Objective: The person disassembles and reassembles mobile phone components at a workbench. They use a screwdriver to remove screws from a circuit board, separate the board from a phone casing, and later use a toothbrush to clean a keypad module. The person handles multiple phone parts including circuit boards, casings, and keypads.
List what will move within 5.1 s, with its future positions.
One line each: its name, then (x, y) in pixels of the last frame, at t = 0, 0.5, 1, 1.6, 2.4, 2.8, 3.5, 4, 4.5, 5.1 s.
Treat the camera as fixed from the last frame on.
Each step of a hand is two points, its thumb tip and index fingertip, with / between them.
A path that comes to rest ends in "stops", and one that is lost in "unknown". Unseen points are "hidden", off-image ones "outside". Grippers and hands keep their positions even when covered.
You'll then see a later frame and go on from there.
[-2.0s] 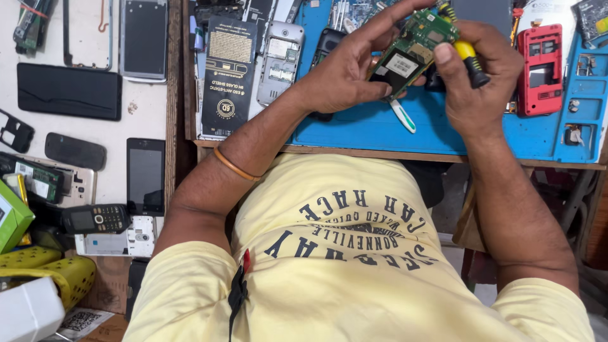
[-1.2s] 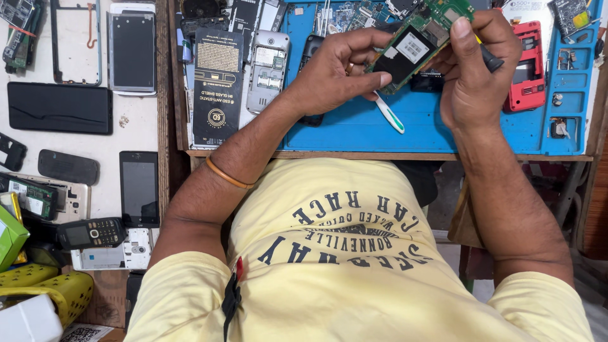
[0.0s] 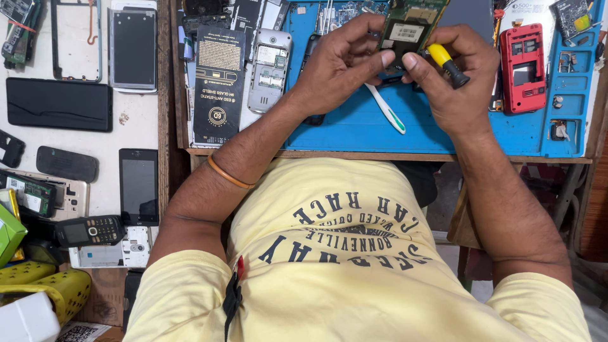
green phone circuit board with screen: (410, 27) (396, 81) (396, 83) (363, 27) (385, 36) (385, 37) (390, 42) (404, 31) (383, 28) (397, 35)
yellow and black screwdriver: (438, 54) (438, 59) (440, 58) (465, 52) (468, 59) (478, 55) (489, 57) (495, 67) (500, 58) (427, 78)
left hand: (387, 58)/(397, 22) (379, 67)/(395, 51) (386, 76)/(389, 62) (358, 19)/(362, 11) (377, 47)/(383, 33) (373, 49)/(380, 39) (374, 51)/(381, 45) (379, 53)/(389, 33) (372, 43)/(376, 34) (384, 56)/(381, 47)
right hand: (411, 58)/(421, 52) (411, 63)/(421, 48) (414, 61)/(423, 46) (466, 59)/(463, 30) (462, 55)/(453, 35) (470, 54)/(461, 33) (487, 59)/(478, 44) (494, 75)/(484, 53) (495, 62)/(486, 41) (418, 74)/(413, 55)

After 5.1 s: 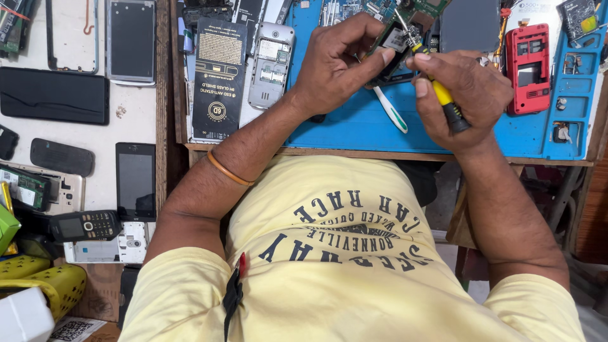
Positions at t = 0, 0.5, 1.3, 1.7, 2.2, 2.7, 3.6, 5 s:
green phone circuit board with screen: (403, 33) (402, 33) (407, 38) (405, 38) (403, 41) (403, 39) (356, 34) (430, 50)
yellow and black screwdriver: (434, 78) (437, 75) (455, 66) (453, 67) (451, 65) (459, 65) (352, 133) (352, 133)
white and green toothbrush: (385, 101) (385, 101) (385, 101) (385, 101) (385, 101) (385, 101) (372, 91) (376, 90)
black phone casing frame: (316, 118) (316, 118) (316, 118) (316, 118) (316, 118) (316, 118) (316, 118) (350, 56)
left hand: (389, 54)/(387, 45) (387, 52)/(385, 46) (387, 54)/(390, 47) (384, 56)/(389, 49) (384, 57)/(386, 52) (384, 56)/(389, 49) (339, 16)/(357, 19) (313, 22)/(318, 29)
right hand: (424, 74)/(420, 54) (429, 72)/(425, 55) (445, 65)/(442, 44) (441, 67)/(440, 47) (441, 67)/(438, 48) (448, 65)/(447, 44) (393, 104)/(371, 88) (440, 56)/(438, 55)

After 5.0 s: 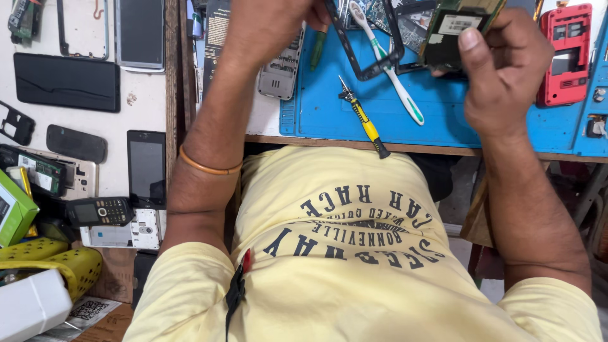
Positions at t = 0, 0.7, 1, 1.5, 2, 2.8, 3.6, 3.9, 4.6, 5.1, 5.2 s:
green phone circuit board with screen: (458, 27) (410, 33) (413, 31) (487, 14) (450, 26) (490, 18) (444, 20) (432, 32) (409, 41) (392, 32) (389, 32)
black phone casing frame: (366, 33) (384, 46) (369, 37) (382, 30) (402, 33) (450, 41) (418, 48) (415, 51) (386, 34) (368, 33) (366, 34)
left hand: outside/(332, 4) outside/(392, 7) outside/(392, 4) outside/(347, 4) unknown
right hand: (469, 34)/(466, 32) (424, 59)/(416, 36) (410, 63)/(415, 37) (490, 31)/(496, 7) (459, 43)/(455, 27) (491, 45)/(486, 21) (464, 43)/(457, 11) (439, 57)/(439, 16) (416, 90)/(413, 15) (384, 96)/(406, 21) (386, 97)/(406, 24)

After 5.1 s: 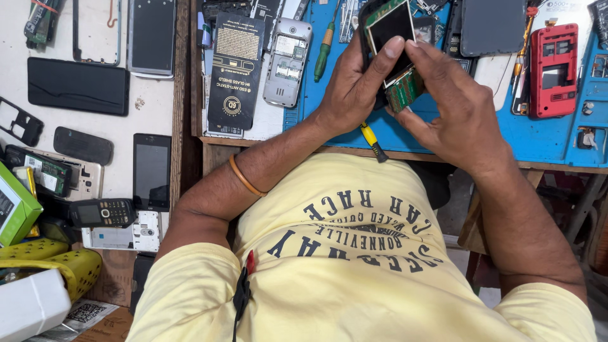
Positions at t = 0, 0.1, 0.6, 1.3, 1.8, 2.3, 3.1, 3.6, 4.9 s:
green phone circuit board with screen: (394, 54) (392, 54) (401, 54) (391, 53) (386, 52) (392, 45) (439, 49) (468, 51) (435, 70)
black phone casing frame: (373, 55) (371, 56) (374, 65) (365, 58) (365, 59) (380, 55) (351, 60) (381, 33) (381, 33)
left hand: (389, 49)/(401, 32) (390, 51)/(401, 31) (384, 50)/(397, 27) (391, 61)/(393, 18) (401, 70)/(392, 18) (397, 56)/(398, 24) (355, 24)/(333, 36) (411, 111)/(431, 87) (414, 35)/outside
right hand: (387, 112)/(407, 45) (389, 112)/(408, 48) (392, 123)/(422, 54) (370, 121)/(403, 59) (382, 119)/(397, 63) (384, 108)/(408, 58) (562, 30)/(535, 54) (510, 42)/(486, 58) (441, 93)/(440, 44)

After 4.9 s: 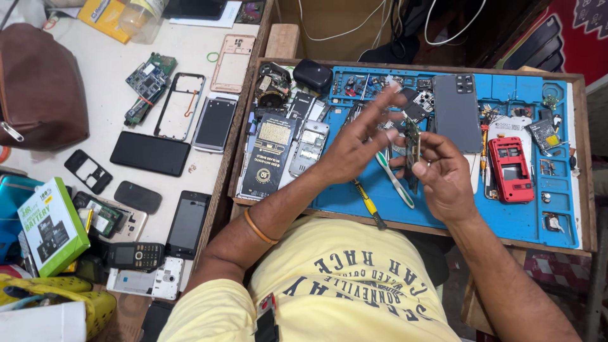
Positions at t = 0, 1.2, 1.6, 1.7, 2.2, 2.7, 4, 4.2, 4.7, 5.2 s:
green phone circuit board with screen: (412, 154) (425, 147) (434, 138) (433, 141) (432, 144) (437, 140) (414, 146) (414, 142) (415, 145) (415, 148)
black phone casing frame: (354, 116) (354, 116) (354, 116) (354, 116) (372, 130) (378, 124) (411, 129) (413, 123) (413, 141) (414, 146)
right hand: (417, 168)/(414, 138) (419, 166)/(430, 130) (432, 159)/(438, 128) (429, 160)/(439, 127) (435, 148)/(441, 121) (443, 146)/(448, 129) (419, 155)/(428, 141) (418, 154)/(429, 143) (417, 156)/(440, 136) (438, 146)/(438, 136)

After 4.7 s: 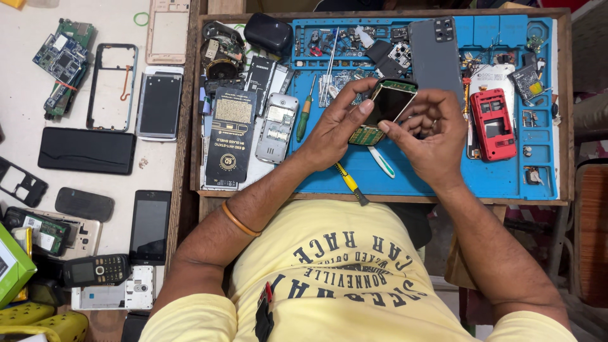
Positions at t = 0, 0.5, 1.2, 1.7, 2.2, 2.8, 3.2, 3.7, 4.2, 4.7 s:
green phone circuit board with screen: (384, 112) (385, 115) (377, 127) (376, 125) (377, 125) (391, 122) (400, 119) (391, 104) (399, 106) (390, 113)
black phone casing frame: (382, 108) (383, 113) (378, 125) (376, 123) (376, 125) (390, 122) (398, 120) (389, 112) (397, 111) (388, 118)
left hand: (366, 104)/(381, 85) (371, 111)/(384, 95) (373, 118)/(381, 98) (370, 111)/(378, 94) (374, 111)/(385, 80) (375, 120)/(382, 87) (378, 118)/(388, 87) (390, 135)/(380, 76) (387, 132)/(380, 83) (369, 110)/(374, 98)
right hand: (387, 124)/(411, 98) (409, 110)/(409, 98) (398, 123)/(401, 108) (391, 130)/(396, 115) (393, 130)/(397, 118) (417, 105)/(409, 100) (422, 98)/(420, 82) (408, 115)/(402, 87) (424, 104)/(406, 89) (413, 108)/(399, 97)

